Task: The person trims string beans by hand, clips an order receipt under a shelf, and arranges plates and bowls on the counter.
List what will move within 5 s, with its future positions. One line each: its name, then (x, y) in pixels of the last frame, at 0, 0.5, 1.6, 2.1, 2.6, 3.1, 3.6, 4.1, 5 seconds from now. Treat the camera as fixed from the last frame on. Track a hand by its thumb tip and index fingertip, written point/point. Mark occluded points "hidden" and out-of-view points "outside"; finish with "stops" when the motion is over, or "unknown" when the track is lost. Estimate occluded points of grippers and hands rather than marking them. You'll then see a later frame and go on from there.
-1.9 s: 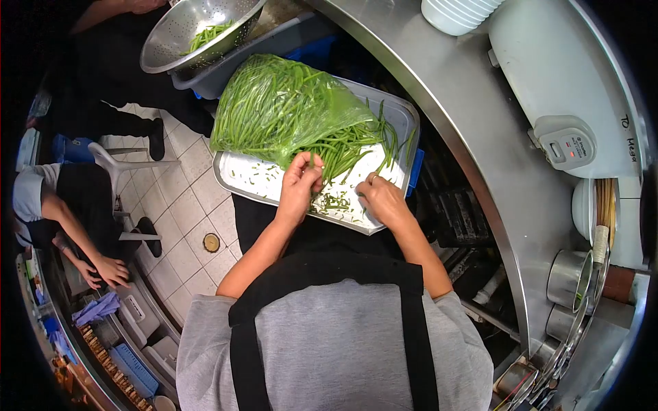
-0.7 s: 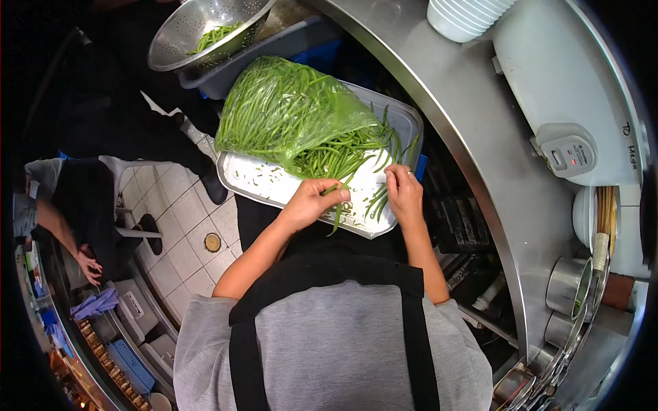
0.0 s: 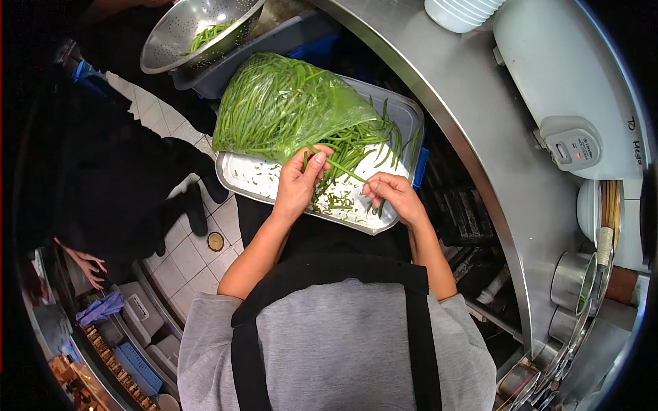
handful of green string beans: (319, 158) (333, 181) (352, 199) (328, 174) (349, 211) (346, 213) (325, 177) (352, 189) (336, 178)
left hand: (323, 156)/(330, 155) (332, 162)/(336, 173) (359, 207)/(357, 201) (335, 167)/(341, 173) (364, 207)/(374, 201) (360, 206)/(374, 197) (342, 177)/(346, 181) (365, 194)/(364, 195) (353, 180)/(357, 183)
right hand: (371, 183)/(365, 193) (374, 198)/(379, 197) (372, 199)/(377, 195) (360, 202)/(354, 199) (393, 171)/(385, 179) (392, 178)/(391, 178) (403, 185)/(402, 181) (384, 184)/(386, 181) (383, 177)/(379, 181)

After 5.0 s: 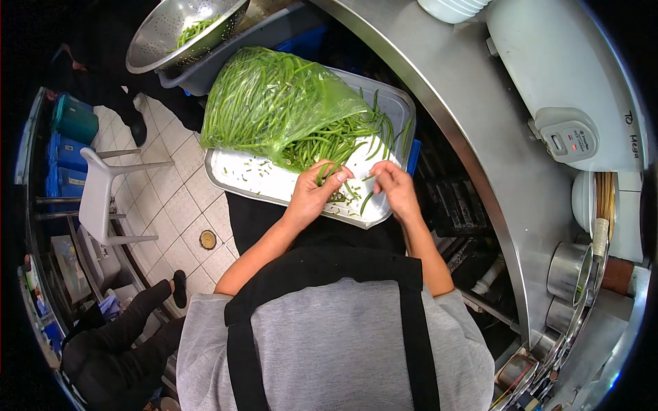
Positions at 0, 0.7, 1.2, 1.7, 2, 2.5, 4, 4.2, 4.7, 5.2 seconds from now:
handful of green string beans: (327, 173) (345, 189) (338, 177) (339, 184) (337, 185) (318, 170) (279, 185) hidden hidden hidden
left hand: (345, 173)/(349, 176) (356, 196)/(354, 191) (350, 181)/(355, 181) (345, 190)/(348, 182) (341, 191)/(344, 184) (331, 166)/(338, 166) (287, 196)/(281, 178) unknown
right hand: (375, 170)/(371, 173) (369, 191)/(367, 185) (366, 176)/(362, 173) (359, 186)/(355, 173) (357, 183)/(355, 180) (356, 192)/(351, 183) (371, 165)/(376, 150) unknown

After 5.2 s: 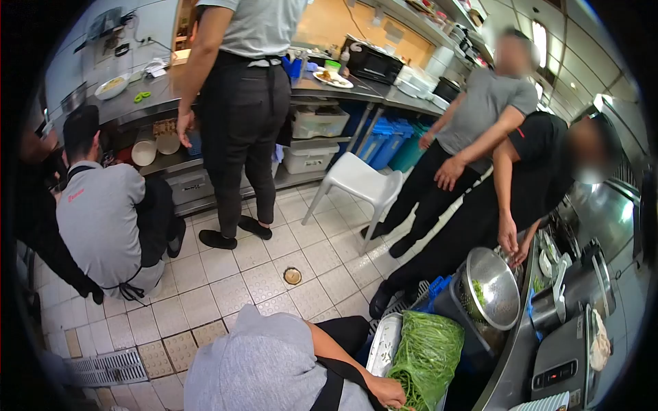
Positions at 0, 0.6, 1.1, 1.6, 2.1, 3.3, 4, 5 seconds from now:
handful of green string beans: hidden (403, 395) (404, 392) (417, 404) (396, 391) (401, 391) (392, 395) (409, 387)
left hand: (397, 409)/(393, 405) (413, 392)/(411, 397) (411, 388)/(409, 393) (420, 408)/(420, 409) (398, 397)/(397, 401) (406, 399)/(405, 400) (395, 402)/(391, 406) (414, 390)/(410, 396)
right hand: outside/(411, 407) outside/(392, 405) outside outside outside outside (393, 410)/outside outside/(383, 409)

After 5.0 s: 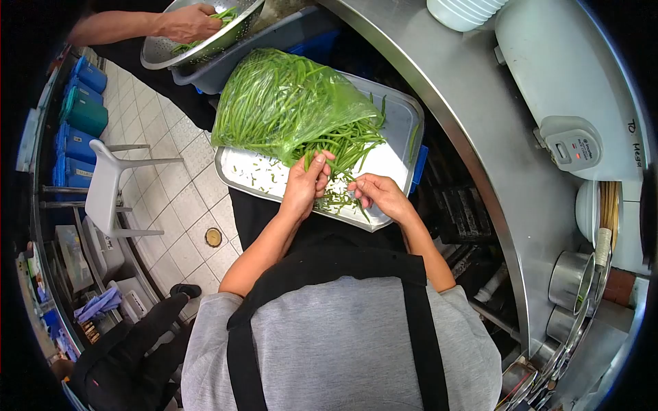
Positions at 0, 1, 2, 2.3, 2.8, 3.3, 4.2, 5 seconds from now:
handful of green string beans: (315, 161) (341, 186) (316, 170) (310, 169) (344, 188) (338, 185) (297, 166) (269, 165)
left hand: (322, 155)/(332, 159) (354, 187)/(357, 184) (332, 167)/(338, 171) (326, 165)/(331, 169) (352, 192)/(358, 180) (350, 190)/(352, 186) (308, 161)/(308, 156) (270, 161)/(269, 148)
right hand: (358, 182)/(350, 190) (360, 187)/(363, 184) (355, 189)/(349, 198) (373, 158)/(377, 162) (380, 194)/(383, 190) (384, 161)/(379, 158) (338, 179)/(339, 169) (367, 155)/(365, 139)

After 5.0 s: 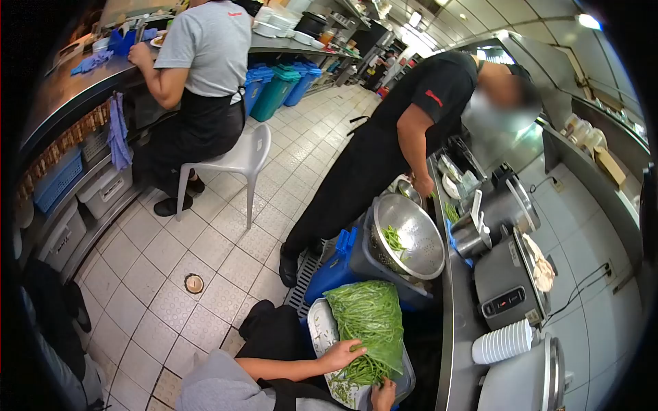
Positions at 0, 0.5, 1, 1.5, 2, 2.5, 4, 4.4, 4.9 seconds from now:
handful of green string beans: (356, 348) (359, 374) (377, 387) (373, 388) (375, 366) (371, 397) (369, 369) (365, 366) (368, 387)
left hand: (366, 350)/(360, 341) (366, 380)/(362, 375) (375, 392)/(375, 387) (376, 394)/(374, 389) (382, 370)/(380, 372) (392, 400)/(395, 399) (376, 375)/(373, 376) (371, 374)/(368, 375) (370, 393)/(369, 390)
right hand: (378, 386)/(385, 378) (381, 396)/(382, 391) (388, 397)/(389, 393) (386, 395)/(385, 394) (370, 393)/(361, 390) (371, 393)/(369, 395) (362, 395)/(355, 398) (373, 391)/(375, 391) (378, 397)/(377, 396)

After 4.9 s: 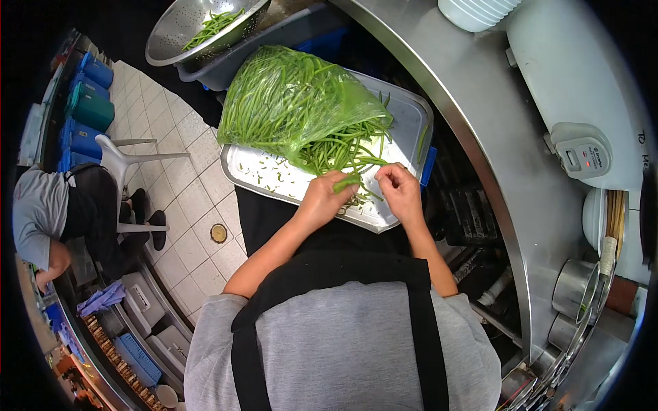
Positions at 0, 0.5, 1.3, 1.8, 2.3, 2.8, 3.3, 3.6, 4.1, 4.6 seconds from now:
handful of green string beans: (347, 183) (306, 163) (325, 173) (348, 184) (314, 162) (324, 171) (331, 172) (357, 187) (325, 160) (300, 160)
left hand: (357, 189)/(354, 184) (320, 159)/(327, 161) (342, 178)/(340, 172) (348, 192)/(349, 181) (332, 161)/(334, 164) (339, 167)/(341, 165) (346, 175)/(344, 171) (363, 196)/(361, 185) (343, 159)/(343, 160) (320, 160)/(315, 162)
right hand: (376, 180)/(377, 178) (356, 193)/(351, 193) (350, 196)/(356, 196) (372, 186)/(376, 184) (358, 190)/(353, 183) (366, 177)/(363, 183) (370, 200)/(373, 196) (375, 192)/(377, 190) (360, 186)/(352, 192) (349, 205)/(351, 203)

